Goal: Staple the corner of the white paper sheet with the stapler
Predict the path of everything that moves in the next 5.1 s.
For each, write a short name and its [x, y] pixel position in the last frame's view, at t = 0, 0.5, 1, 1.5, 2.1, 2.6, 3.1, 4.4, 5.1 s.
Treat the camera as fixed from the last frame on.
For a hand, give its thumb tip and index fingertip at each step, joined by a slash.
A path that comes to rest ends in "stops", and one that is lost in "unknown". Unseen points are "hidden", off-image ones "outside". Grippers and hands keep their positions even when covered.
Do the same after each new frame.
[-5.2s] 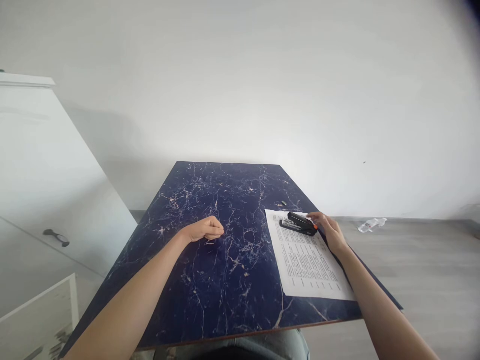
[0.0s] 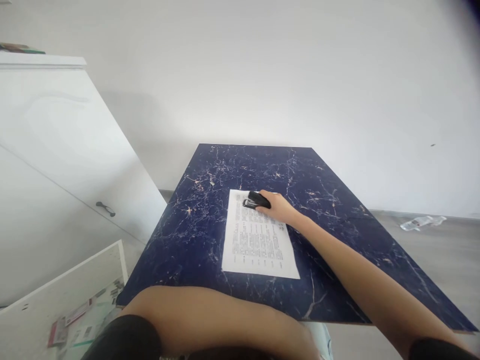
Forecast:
black stapler with orange button: [258, 201] [278, 197] [315, 201] [310, 208] [309, 209] [305, 211] [303, 211] stops
white printed paper sheets: [259, 234] [289, 241] [270, 235] [271, 225] stops
left hand: outside [298, 224]/[299, 226] [265, 206]/[267, 194] [257, 193]/[263, 190] stops
right hand: [259, 208]/[260, 203] [279, 199]/[283, 199] [312, 203]/[318, 202] [313, 209]/[310, 206] [300, 205]/[298, 202] [303, 195]/[297, 204] [301, 196]/[296, 206] stops

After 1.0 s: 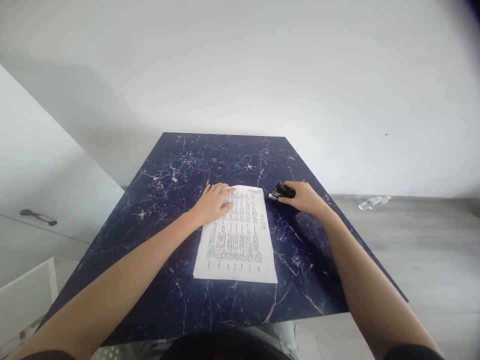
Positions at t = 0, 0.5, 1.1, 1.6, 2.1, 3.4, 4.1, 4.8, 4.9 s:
black stapler with orange button: [283, 193] [278, 200] [273, 201] [270, 202] [268, 202] stops
white printed paper sheets: [237, 234] [235, 225] [233, 226] stops
left hand: [232, 202]/[235, 189] [220, 190]/[228, 186] stops
right hand: [280, 196]/[285, 194] [280, 203]/[277, 199] [265, 200]/[264, 197] [269, 190]/[264, 199] [268, 191]/[263, 201] stops

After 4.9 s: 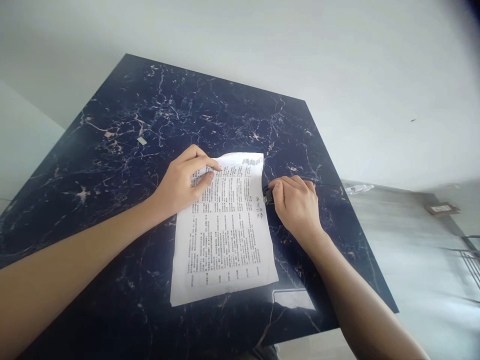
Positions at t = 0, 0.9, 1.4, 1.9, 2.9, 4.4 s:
right hand: [279, 183]/[271, 195] [279, 182]/[271, 194] [279, 183]/[270, 194] [276, 184]/[269, 192] [272, 186]/[268, 189] [291, 178]/[296, 197]

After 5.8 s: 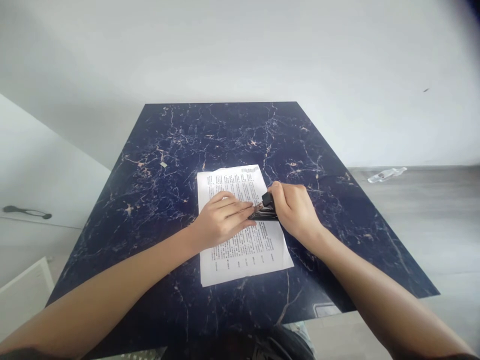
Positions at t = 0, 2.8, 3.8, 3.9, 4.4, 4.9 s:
black stapler with orange button: [266, 208] [287, 187] [290, 186] [290, 186] [292, 185] [288, 186]
left hand: [252, 223]/[258, 215] [156, 147]/[181, 154] [172, 165]/[175, 164] [172, 163]/[175, 164] [185, 163]/[187, 161] [193, 168]/[196, 166]
right hand: [275, 183]/[280, 207] [288, 166]/[293, 186] [293, 197]/[293, 189] [294, 197]/[294, 190] [287, 191]/[285, 182] [286, 192]/[284, 185]

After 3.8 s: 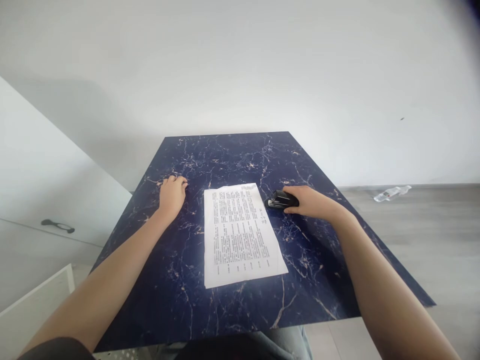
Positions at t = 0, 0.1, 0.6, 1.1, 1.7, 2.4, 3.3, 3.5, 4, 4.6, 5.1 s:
black stapler with orange button: [283, 200] [282, 200] [283, 199] [281, 200] [287, 201] [279, 191] [240, 216] [241, 216] [240, 217] [242, 215] [251, 209]
white printed paper sheets: [240, 233] [240, 233] [240, 233] [240, 233] [240, 233] [240, 233] [240, 233] [240, 233] [240, 233] [232, 236] [264, 247]
left hand: [185, 184]/[187, 183] [185, 182]/[188, 183] [196, 181]/[198, 180] [202, 185]/[204, 184] [190, 184]/[194, 183] [191, 184]/[193, 179] [205, 190]/[211, 190] [207, 198]/[213, 199] [204, 219]/[212, 208] [198, 177]/[204, 184] [217, 190]/[227, 192]
right hand: [286, 210]/[286, 203] [286, 210]/[286, 203] [278, 203]/[278, 196] [279, 205]/[278, 200] [299, 209]/[294, 198] [281, 198]/[283, 195] [250, 207]/[248, 205] [258, 212]/[250, 210] [255, 212]/[245, 209] [255, 217]/[247, 211] [265, 220]/[251, 214]

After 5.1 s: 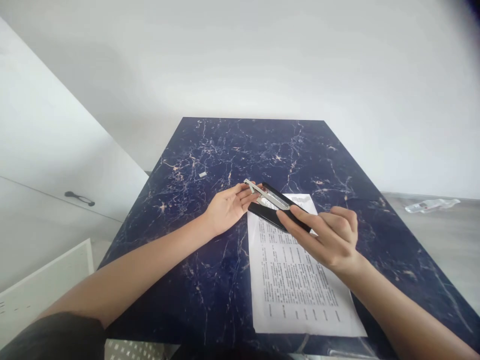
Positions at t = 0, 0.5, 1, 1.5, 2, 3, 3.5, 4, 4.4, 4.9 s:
black stapler with orange button: [279, 210] [311, 187] [270, 211] [258, 213] stops
white printed paper sheets: [300, 263] [298, 259] [268, 243] stops
small strip of staples: hidden hidden [230, 171] [252, 179] [282, 190] [313, 180] [323, 176] [323, 176] [323, 176] hidden
left hand: [243, 183]/[253, 187] [255, 206]/[264, 207] [227, 169]/[225, 168] [256, 193]/[255, 187] [266, 191]/[259, 186] [205, 180]/[208, 179] [209, 181]/[214, 183] [232, 197]/[238, 194] [221, 186]/[222, 178] [232, 214]/[234, 211]
right hand: [294, 225]/[280, 217] [316, 197]/[320, 182] [276, 218]/[275, 208] [268, 215]/[269, 198] [287, 191]/[282, 185] [305, 182]/[299, 183] [284, 196]/[276, 200] [285, 198]/[276, 201] [286, 195]/[279, 198] [312, 181]/[309, 182]

